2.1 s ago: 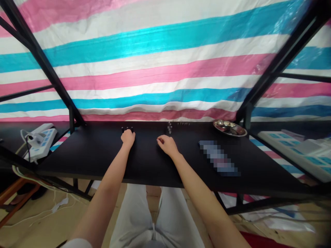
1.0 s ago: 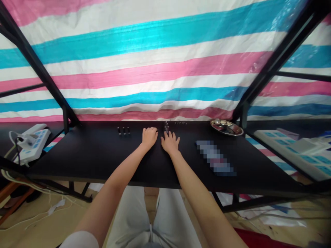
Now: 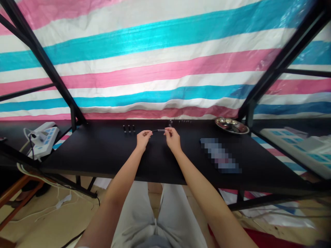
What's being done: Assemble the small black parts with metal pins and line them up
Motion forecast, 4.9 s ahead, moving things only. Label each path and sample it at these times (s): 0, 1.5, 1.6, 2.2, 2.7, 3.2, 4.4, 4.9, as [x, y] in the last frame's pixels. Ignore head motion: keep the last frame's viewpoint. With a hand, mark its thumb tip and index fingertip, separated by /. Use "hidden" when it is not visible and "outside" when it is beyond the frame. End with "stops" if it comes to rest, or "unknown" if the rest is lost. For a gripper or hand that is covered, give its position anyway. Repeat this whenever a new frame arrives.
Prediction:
small black sleeve part: [151, 133] [155, 132] [156, 132] [143, 127] [139, 127] stops
small black sleeve part: hidden hidden hidden hidden hidden hidden [155, 131] [148, 134]
metal pin: [161, 130] [158, 136] [158, 136] hidden hidden hidden hidden hidden
left hand: [152, 132]/[152, 132] [159, 136]/[157, 135] [159, 136]/[157, 136] [144, 132]/[143, 130] [140, 131]/[139, 130] [139, 131]/[138, 131] [158, 130]/[158, 129] [152, 133]/[152, 133]
right hand: [166, 131]/[165, 129] [159, 135]/[158, 136] [159, 134]/[158, 137] [158, 135]/[158, 135] [157, 135]/[157, 136] [158, 134]/[157, 136] [167, 133]/[169, 128] [166, 131]/[164, 127]

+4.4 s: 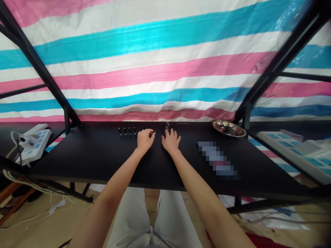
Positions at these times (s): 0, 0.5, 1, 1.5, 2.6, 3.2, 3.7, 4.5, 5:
small black sleeve part: [151, 134] [143, 138] [145, 136] [150, 137] [144, 131] [141, 129] stops
metal pin: [167, 127] [162, 127] [156, 133] [155, 136] hidden hidden hidden hidden hidden
metal pin: [168, 124] [168, 124] [168, 124] [168, 124] [168, 124] [168, 124] [168, 125] [154, 132] [154, 138]
left hand: [154, 133]/[154, 132] [148, 137]/[148, 136] [146, 135]/[146, 134] [151, 137]/[149, 136] [148, 135]/[146, 135] [142, 133]/[140, 133] [151, 139]/[149, 142] [151, 138]/[152, 132] [150, 138]/[153, 136]
right hand: [163, 136]/[166, 130] [163, 134]/[160, 130] [162, 131]/[161, 132] [157, 133]/[157, 134] [157, 135]/[158, 135] [160, 132]/[160, 134] [168, 127]/[170, 126] [153, 132]/[154, 133] [154, 140]/[153, 140]

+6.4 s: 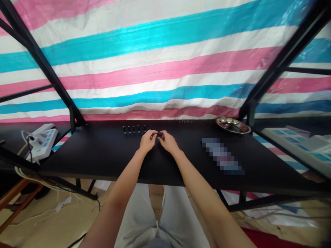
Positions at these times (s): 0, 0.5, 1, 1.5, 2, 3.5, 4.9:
small black sleeve part: [158, 134] [149, 128] [150, 128] [150, 127] [150, 127] [150, 127] [160, 134]
left hand: [156, 135]/[158, 133] [139, 127]/[141, 126] [138, 128]/[140, 127] [138, 128]/[140, 128] [149, 130]/[151, 131] [158, 143]/[161, 139] [158, 135]/[157, 133]
right hand: [159, 138]/[159, 133] [150, 130]/[152, 132] [149, 131]/[150, 133] [149, 132]/[149, 132] [155, 135]/[155, 132] [189, 140]/[196, 131] [169, 133]/[168, 130]

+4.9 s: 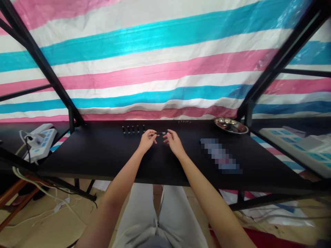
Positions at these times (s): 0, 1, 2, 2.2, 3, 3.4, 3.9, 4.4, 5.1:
small black sleeve part: [159, 134] [158, 136] [156, 136] [156, 137] [158, 138] [149, 135] [151, 137] stops
metal pin: [164, 134] [164, 136] [163, 137] [160, 140] [160, 136] [163, 133] [170, 122] stops
left hand: [157, 135]/[156, 133] [157, 135]/[159, 140] [155, 133]/[156, 139] [153, 133]/[154, 137] [157, 135]/[158, 136] [151, 133]/[153, 134] [153, 135]/[155, 135] stops
right hand: [168, 133]/[167, 130] [166, 134]/[166, 131] [163, 137]/[162, 138] [161, 142]/[161, 142] [160, 141]/[159, 141] [161, 136]/[162, 137] [167, 125]/[168, 125] [166, 125]/[167, 125] [169, 128]/[168, 126]

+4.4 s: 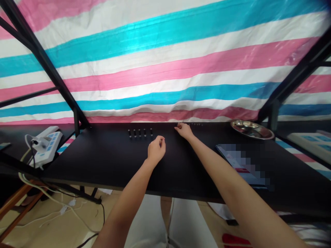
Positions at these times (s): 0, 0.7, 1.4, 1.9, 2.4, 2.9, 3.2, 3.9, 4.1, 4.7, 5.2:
small black sleeve part: [152, 132] [152, 132] [151, 131] [165, 134] [167, 138] [166, 140] [161, 138] [164, 140] [165, 142] [159, 140] [160, 141]
metal pin: hidden hidden hidden [170, 134] [171, 136] [171, 140] [174, 132] [167, 137] [169, 138] [178, 128] [177, 128]
left hand: [163, 141]/[165, 140] [163, 142]/[165, 140] [157, 137]/[151, 126] [165, 134]/[164, 132] [170, 140]/[168, 139] [165, 136]/[165, 147] [164, 135]/[162, 138] [165, 136]/[166, 135] [166, 138]/[167, 138] [160, 139]/[163, 137] [161, 140]/[164, 138]
right hand: [175, 128]/[176, 128] [179, 131]/[177, 129] [181, 133]/[179, 127] [176, 132]/[175, 130] [175, 134]/[173, 133] [173, 135]/[172, 134] [180, 131]/[177, 132] [167, 142]/[166, 140] [166, 145]/[166, 144] [176, 131]/[176, 131] [175, 131]/[175, 131]

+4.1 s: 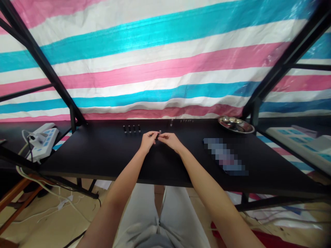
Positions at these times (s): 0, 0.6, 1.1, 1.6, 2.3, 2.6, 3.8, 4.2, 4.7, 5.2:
small black sleeve part: [157, 136] [151, 135] [153, 135] [153, 136] [157, 137] [167, 130] hidden hidden hidden hidden
metal pin: [160, 133] [170, 124] [170, 124] [172, 126] [172, 125] [173, 123] [173, 124] [173, 125] stops
left hand: [158, 133]/[159, 133] [153, 134]/[155, 132] [154, 135]/[157, 133] [154, 135]/[157, 133] [158, 137]/[160, 134] [167, 133]/[167, 128] [169, 127]/[167, 127] [168, 128]/[167, 127] [162, 126]/[164, 124] [161, 126]/[162, 123]
right hand: [158, 139]/[158, 138] [168, 127]/[168, 127] [167, 127]/[168, 127] [172, 129]/[171, 127] [170, 128]/[169, 127] [173, 125]/[173, 126] [172, 127]/[172, 128] [173, 128]/[173, 126] [173, 121]/[175, 125] [173, 122]/[175, 123]

